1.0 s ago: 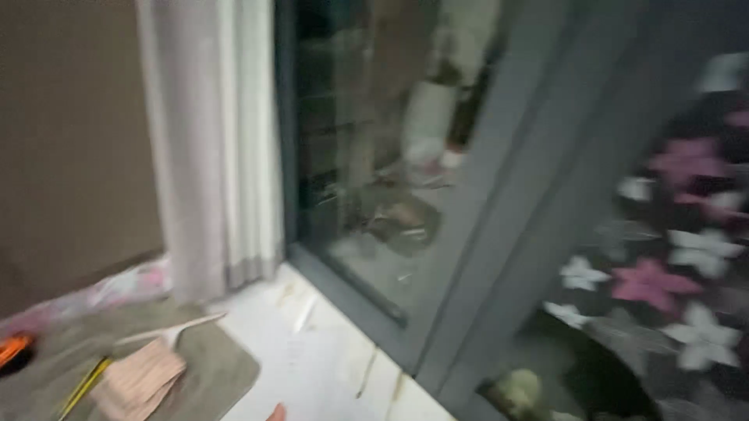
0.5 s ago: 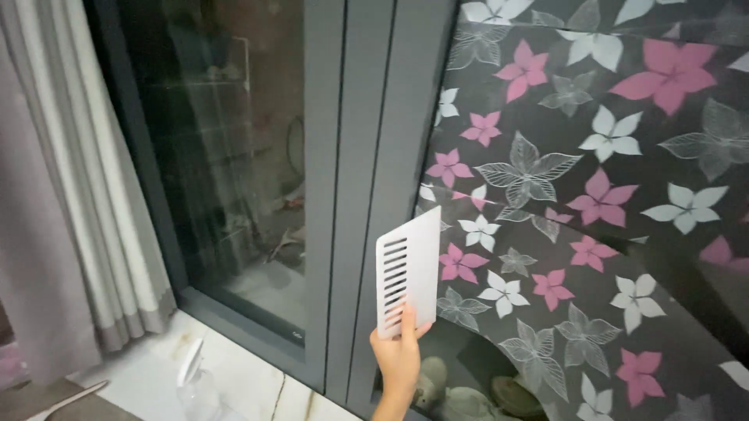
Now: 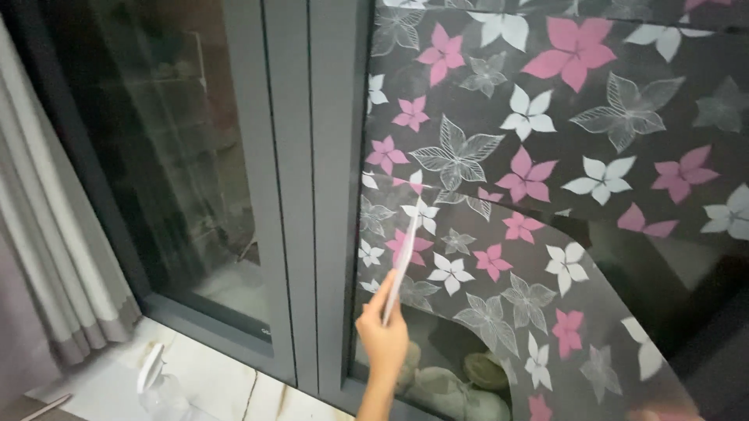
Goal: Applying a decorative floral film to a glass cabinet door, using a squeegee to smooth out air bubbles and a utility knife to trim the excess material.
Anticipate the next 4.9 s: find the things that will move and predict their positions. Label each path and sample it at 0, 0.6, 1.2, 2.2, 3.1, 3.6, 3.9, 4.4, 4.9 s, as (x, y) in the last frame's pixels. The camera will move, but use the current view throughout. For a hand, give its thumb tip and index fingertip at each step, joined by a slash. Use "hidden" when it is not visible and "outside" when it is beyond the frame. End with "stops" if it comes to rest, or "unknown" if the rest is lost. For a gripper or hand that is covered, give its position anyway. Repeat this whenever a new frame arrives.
white slotted plastic squeegee: (404, 257) (424, 265) (465, 238) (401, 208) (393, 195) (455, 261) (416, 261) (393, 259) (393, 275)
left hand: (396, 303)/(393, 275) (414, 301)/(407, 282) (463, 291)/(468, 230) (407, 257)/(407, 194) (394, 235)/(396, 182) (451, 308)/(453, 253) (424, 305)/(418, 256) (405, 312)/(394, 264) (401, 320)/(395, 275)
right hand: (718, 399)/(709, 399) (658, 399)/(668, 405) (674, 377)/(681, 378) (660, 380)/(675, 383) unknown

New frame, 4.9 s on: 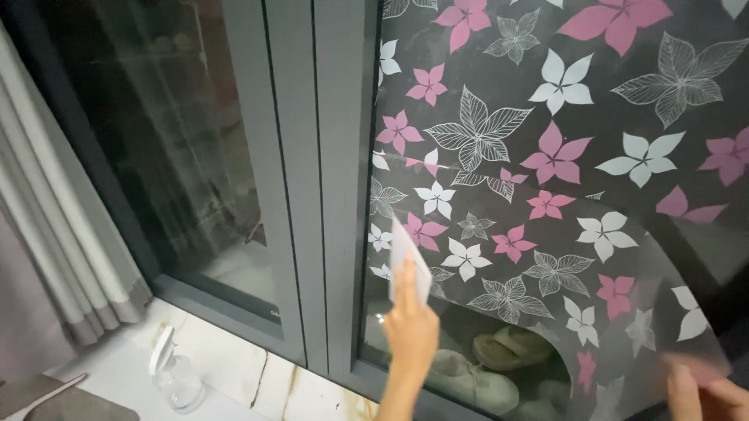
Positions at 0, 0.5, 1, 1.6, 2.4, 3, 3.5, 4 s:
white slotted plastic squeegee: (407, 261) (373, 249) (445, 229) (622, 265) outside (470, 273) (661, 342) (662, 340)
narrow strip of floral film: (527, 251) (543, 253) (550, 266) (544, 256) (580, 270) (570, 268) stops
left hand: (416, 307)/(410, 261) (373, 264)/(369, 259) (442, 239)/(439, 228) (606, 275)/(603, 258) outside (465, 285)/(462, 281) (644, 358)/(636, 343) (651, 359)/(645, 351)
right hand: (683, 376)/(695, 376) (747, 380)/outside outside outside outside outside outside outside

